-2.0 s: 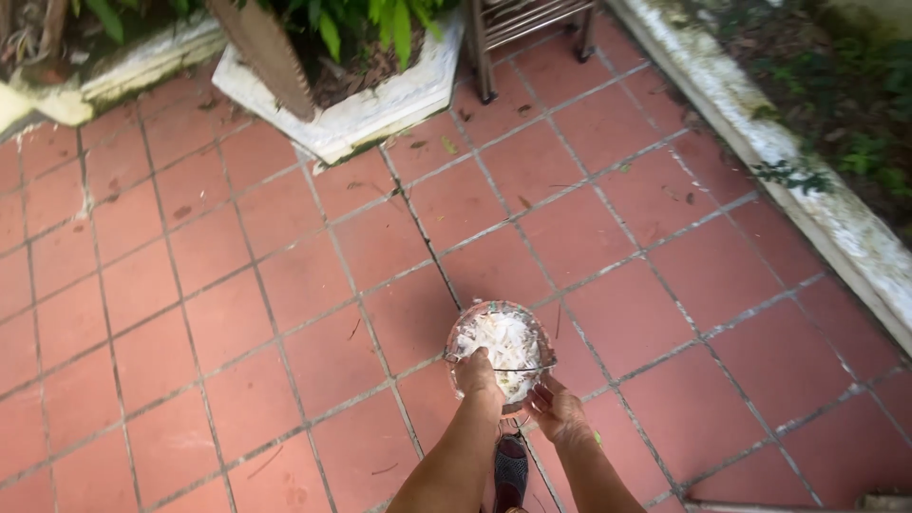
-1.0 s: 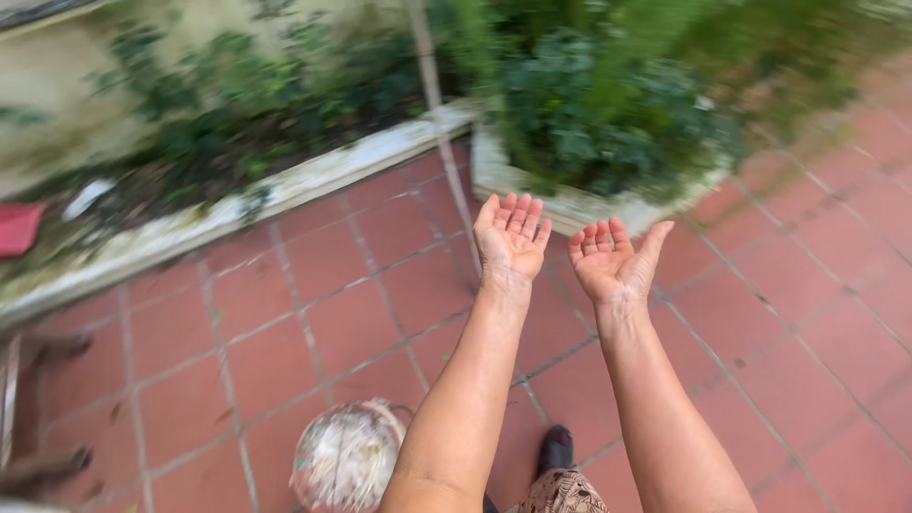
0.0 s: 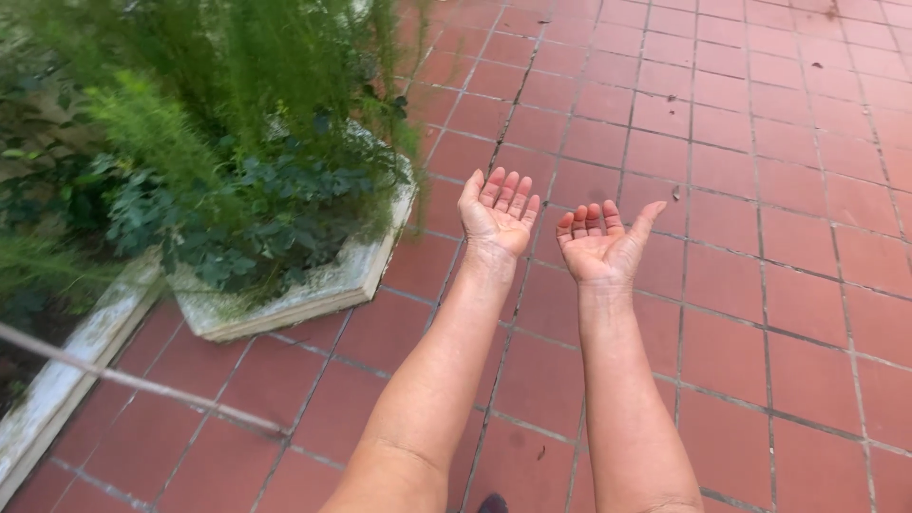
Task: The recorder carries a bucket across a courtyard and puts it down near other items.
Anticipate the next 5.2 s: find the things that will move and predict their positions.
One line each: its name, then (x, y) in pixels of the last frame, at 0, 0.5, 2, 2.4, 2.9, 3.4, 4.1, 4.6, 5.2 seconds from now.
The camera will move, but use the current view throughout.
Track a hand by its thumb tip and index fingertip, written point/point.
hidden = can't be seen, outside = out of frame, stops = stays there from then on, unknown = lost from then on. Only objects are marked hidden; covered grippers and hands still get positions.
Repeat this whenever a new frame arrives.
left hand: (476, 171)/(502, 169) (513, 70)/(537, 71) outside outside outside outside outside outside outside
right hand: (664, 202)/(608, 206) (684, 101)/(633, 113) outside outside outside outside outside outside outside

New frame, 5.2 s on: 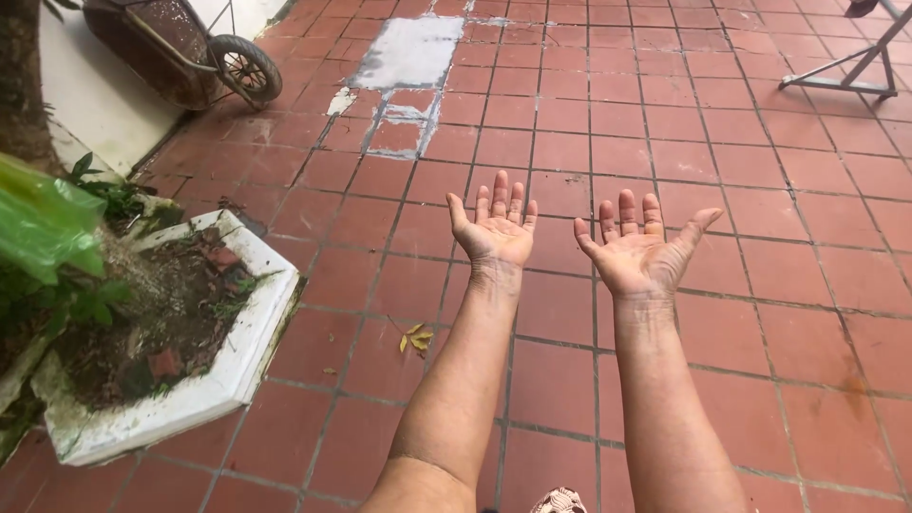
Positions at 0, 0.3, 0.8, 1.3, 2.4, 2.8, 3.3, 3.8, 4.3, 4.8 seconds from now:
left hand: (447, 193)/(484, 187) (465, 140)/(490, 140) (475, 69)/(492, 76) (455, 9)/(470, 18) outside outside outside outside outside outside
right hand: (717, 207)/(648, 195) (678, 137)/(622, 142) (648, 39)/(601, 61) outside outside outside outside outside outside outside

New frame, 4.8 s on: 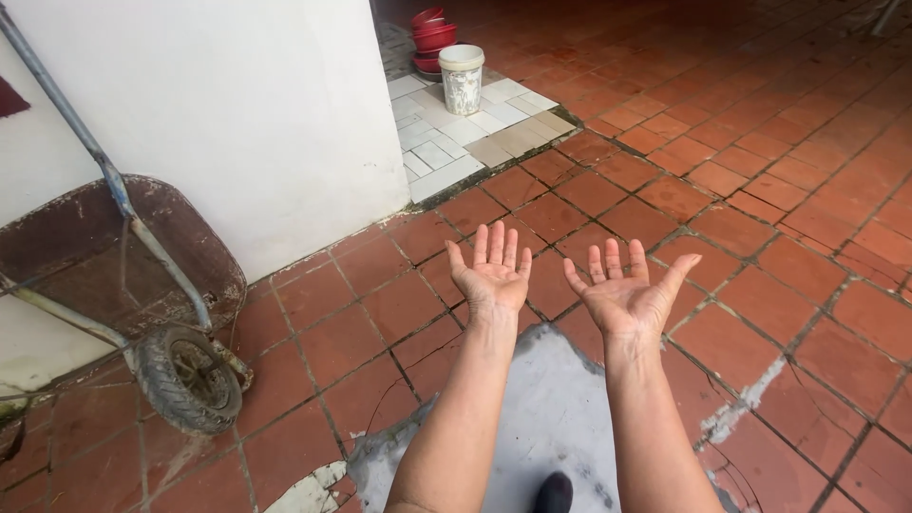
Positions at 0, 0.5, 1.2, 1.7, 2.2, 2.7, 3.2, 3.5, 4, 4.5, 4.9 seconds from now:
left hand: (447, 243)/(484, 225) (490, 154)/(518, 145) (496, 87)/(516, 80) (482, 63)/(497, 59) (490, 36)/(504, 38) (475, 23)/(487, 26) (457, 21)/(469, 25) (452, 15)/(463, 19) (458, 0)/(465, 8) (458, 16)/(467, 20) (456, 26)/(465, 35)
right hand: (698, 255)/(633, 240) (697, 140)/(640, 147) (644, 63)/(608, 82) (596, 37)/(567, 55) (578, 12)/(558, 33) outside/(540, 16) outside/(516, 13) outside/(505, 12) outside/(506, 5) outside/(505, 19) (499, 16)/(496, 37)

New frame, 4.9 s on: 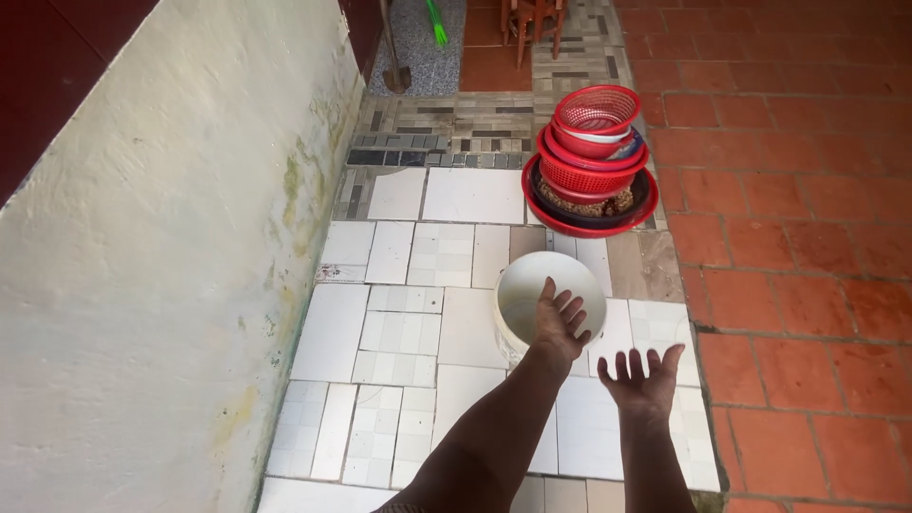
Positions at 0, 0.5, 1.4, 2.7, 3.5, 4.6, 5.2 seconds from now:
large white plastic bucket with worn label: (549, 305) (549, 305) (549, 305) (529, 251) (370, 328) outside outside
left hand: (547, 280)/(571, 290) (526, 278)/(530, 304) (500, 326)/(482, 320) (456, 258)/(453, 271) (302, 395)/(311, 420) outside outside
right hand: (682, 345)/(649, 351) (639, 343)/(629, 360) (581, 355)/(582, 364) (572, 246)/(572, 249) (394, 294)/(400, 285) outside outside

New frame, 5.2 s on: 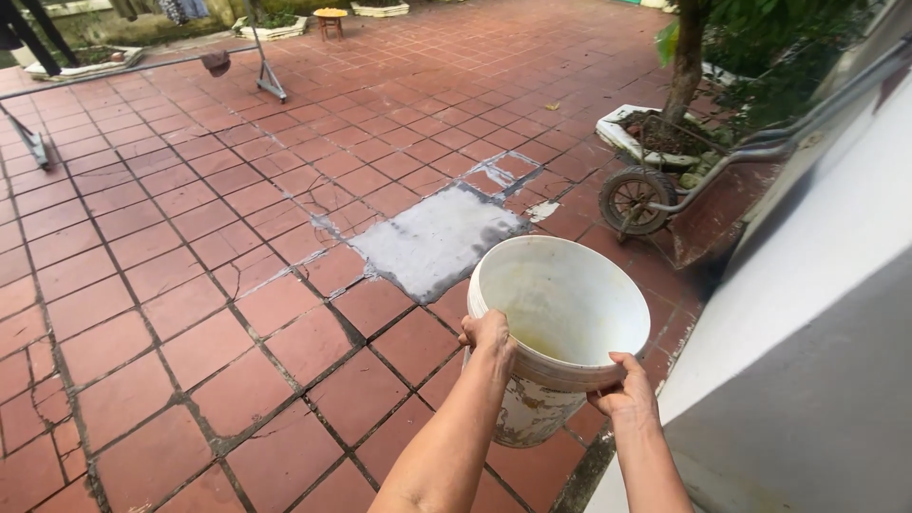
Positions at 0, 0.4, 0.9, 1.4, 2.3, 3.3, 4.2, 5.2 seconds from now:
large white plastic bucket with worn label: (553, 336) (530, 284) (537, 227) (534, 174) (541, 137) (537, 82) (539, 56) (555, 30)
left hand: (498, 318)/(475, 317) (486, 262)/(471, 264) (502, 216)/(486, 224) (504, 162)/(483, 169) (501, 147)/(503, 159) (525, 73)/(510, 85) (528, 48)/(514, 62) (544, 23)/(532, 35)
right hand: (614, 352)/(606, 357) (579, 291)/(575, 294) (581, 227)/(579, 235) (572, 180)/(573, 187) (561, 134)/(560, 145) (557, 90)/(557, 100) (557, 65)/(554, 73) (567, 29)/(569, 40)

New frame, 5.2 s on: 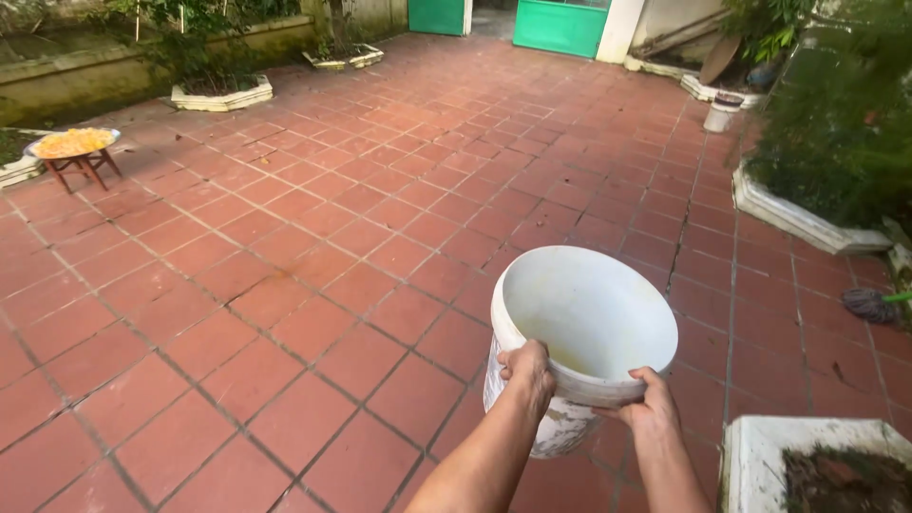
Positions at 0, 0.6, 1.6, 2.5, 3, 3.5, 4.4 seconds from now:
large white plastic bucket with worn label: (577, 346) (592, 262) (625, 186) (655, 143) (666, 124) (666, 112) (695, 89)
left hand: (541, 339)/(499, 354) (565, 247)/(530, 262) (605, 177)/(577, 187) (641, 133)/(622, 142) (651, 114)/(634, 123) (655, 100)/(639, 107) (680, 83)/(668, 89)
right hand: (627, 364)/(624, 365) (629, 279)/(626, 292) (651, 200)/(647, 214) (679, 156)/(677, 171) (686, 134)/(682, 145) (684, 123)/(679, 135) (706, 100)/(704, 111)

